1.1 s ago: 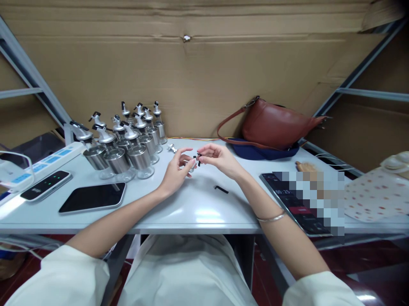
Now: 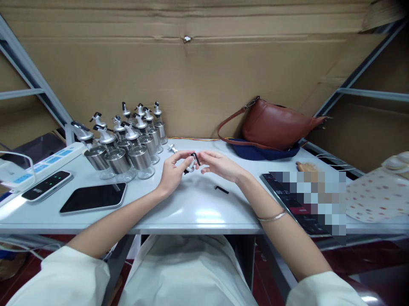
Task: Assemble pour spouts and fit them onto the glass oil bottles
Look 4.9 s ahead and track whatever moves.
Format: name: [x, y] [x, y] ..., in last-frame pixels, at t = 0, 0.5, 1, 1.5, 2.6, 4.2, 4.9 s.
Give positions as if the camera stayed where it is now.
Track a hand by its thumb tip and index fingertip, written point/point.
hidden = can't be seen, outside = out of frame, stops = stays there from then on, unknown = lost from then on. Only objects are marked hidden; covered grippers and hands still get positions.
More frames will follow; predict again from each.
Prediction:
silver pour spout: [192, 164] [194, 166] [196, 165] [200, 166] [200, 170] [243, 129] [215, 161]
black spout lever: [196, 159] [194, 156] [195, 155] [200, 157] [197, 162] [257, 118] [218, 146]
glass oil bottle with steel sleeve: hidden hidden hidden hidden hidden [139, 67] [206, 198]
left hand: [193, 158]/[195, 154] [191, 157]/[190, 154] [194, 157]/[192, 155] [195, 158]/[194, 154] [196, 163]/[198, 162] [133, 12]/outside [215, 185]/[210, 157]
right hand: [198, 154]/[196, 160] [194, 151]/[190, 166] [195, 150]/[192, 166] [198, 148]/[197, 169] [195, 155]/[195, 171] [247, 125]/[249, 122] [219, 153]/[214, 152]

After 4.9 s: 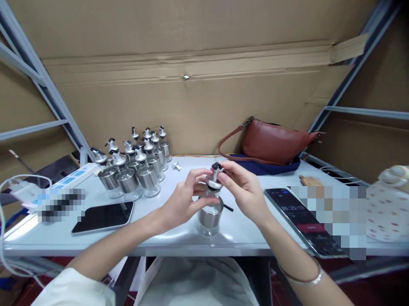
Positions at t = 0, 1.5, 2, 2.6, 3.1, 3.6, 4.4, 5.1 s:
silver pour spout: [215, 180] [123, 70] [119, 89] [138, 129] hidden hidden hidden hidden
black spout lever: [217, 167] [120, 58] [115, 80] [137, 123] hidden hidden hidden hidden
glass oil bottle with steel sleeve: [210, 215] [135, 114] [133, 121] [141, 147] hidden hidden hidden hidden
silver pour spout: [176, 166] [176, 166] [176, 166] [176, 166] [176, 166] [188, 173] [205, 184] [202, 185]
left hand: [217, 202]/[211, 176] [130, 84]/[125, 79] [125, 97]/[121, 91] [142, 132]/[136, 127] [144, 131]/[143, 124] [177, 168]/[180, 165] [210, 182]/[208, 187] [207, 178]/[206, 181]
right hand: [218, 173]/[214, 172] [215, 198]/[213, 192] [212, 200]/[210, 196] [214, 203]/[211, 200] [223, 209]/[215, 197] [222, 205]/[216, 196] [230, 177]/[222, 175] [223, 182]/[219, 182]

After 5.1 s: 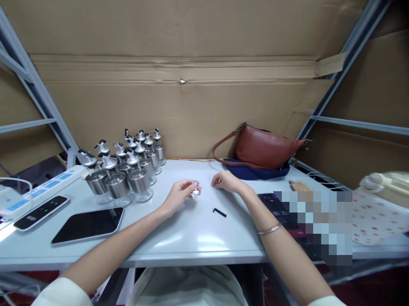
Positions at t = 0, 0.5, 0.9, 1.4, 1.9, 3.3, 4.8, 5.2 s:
silver pour spout: [196, 190] [197, 189] [197, 188] [197, 193] [198, 198] [193, 186] stops
black spout lever: [220, 212] [220, 212] [220, 212] [220, 212] [220, 212] [205, 177] [196, 178] [196, 179]
tiny black spout cap: [213, 185] [204, 178] [200, 182] [201, 187] hidden [195, 181] hidden hidden
left hand: [200, 182]/[200, 186] [200, 184]/[196, 182] [200, 184]/[196, 182] [203, 189]/[196, 189] [204, 193]/[197, 194] [196, 182]/[192, 175] [198, 182]/[195, 177] [197, 182]/[195, 177]
right hand: [217, 187]/[213, 186] [204, 177]/[206, 173] [199, 184]/[202, 180] [200, 191]/[204, 187] [200, 195]/[204, 192] [205, 181]/[203, 178] [198, 184]/[198, 176] [198, 185]/[197, 176]

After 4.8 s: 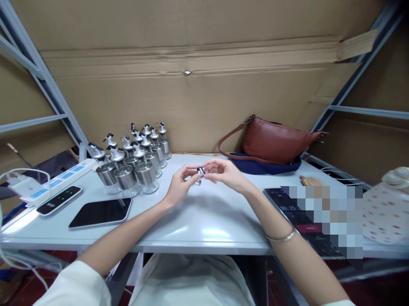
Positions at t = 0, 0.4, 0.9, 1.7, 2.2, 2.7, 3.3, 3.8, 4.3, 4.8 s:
silver pour spout: [199, 178] [199, 178] [198, 178] [198, 178] [197, 179] [200, 174] [203, 161] [254, 102] [255, 125] [218, 178]
black spout lever: [201, 171] [201, 171] [200, 171] [198, 170] [197, 170] [198, 167] [200, 152] [243, 99] [246, 122] [218, 167]
left hand: [203, 175]/[200, 170] [202, 175]/[200, 170] [202, 175]/[200, 169] [201, 173]/[194, 170] [198, 172]/[189, 171] [199, 171]/[192, 170] [193, 163]/[189, 159] [279, 233]/[269, 204] [280, 241]/[257, 217] [278, 255]/[262, 235]
right hand: [203, 177]/[203, 169] [203, 178]/[202, 169] [201, 177]/[201, 169] [201, 178]/[202, 170] [198, 184]/[202, 176] [202, 181]/[205, 170] [203, 164]/[206, 157] [249, 104]/[248, 100] [249, 126]/[255, 119] [219, 183]/[225, 177]

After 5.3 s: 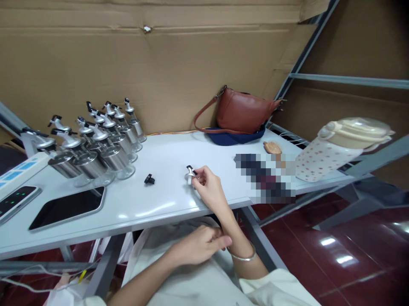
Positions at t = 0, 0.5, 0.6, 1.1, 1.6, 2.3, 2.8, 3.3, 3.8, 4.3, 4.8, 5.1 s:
silver pour spout: [190, 175] [177, 179] [177, 179] [181, 177] [182, 179] [176, 188] [187, 187] [202, 171] [203, 173] [190, 173] [182, 178] [182, 177]
black spout lever: [190, 167] [177, 171] [177, 171] [182, 171] [183, 171] [175, 182] [186, 181] [189, 177] [192, 172] [195, 167] [188, 170] [187, 169]
black ribbed spout stopper: [150, 180] [150, 180] [150, 180] [150, 180] [150, 180] [150, 180] [150, 180] [150, 180] [155, 184] [170, 183] stops
left hand: [233, 236]/[233, 250] [239, 265]/[241, 255] [237, 258]/[243, 250] [221, 238]/[226, 244] [184, 185]/[179, 166] [181, 194]/[172, 181] [185, 195]/[184, 186] [161, 182]/[162, 172] [159, 186]/[157, 178] [173, 188]/[173, 181] [173, 189]/[166, 182] [172, 188]/[168, 180]
right hand: [193, 178]/[194, 176] [181, 185]/[181, 179] [183, 185]/[182, 178] [183, 183]/[190, 180] [186, 184]/[189, 179] [176, 195]/[175, 180] [185, 187]/[183, 184] [197, 169]/[200, 170] [198, 170]/[200, 174] [193, 169]/[191, 167] [185, 173]/[183, 168] [184, 175]/[185, 169]

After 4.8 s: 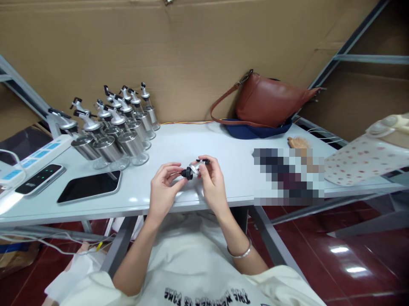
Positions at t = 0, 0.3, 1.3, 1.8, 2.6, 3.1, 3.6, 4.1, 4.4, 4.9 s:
silver pour spout: [197, 168] [197, 168] [176, 175] [178, 172] [182, 167] [184, 177] [194, 177] [199, 178] [197, 180] [198, 183]
black spout lever: [203, 161] [203, 160] hidden hidden [191, 163] [197, 167] [203, 172] [206, 174] [206, 180] [204, 178]
black ribbed spout stopper: [187, 173] [187, 173] [171, 175] [173, 172] [175, 167] [177, 177] [185, 177] [192, 178] [188, 178] [190, 183]
right hand: [200, 164]/[198, 159] [200, 165]/[201, 160] [182, 176]/[173, 176] unknown

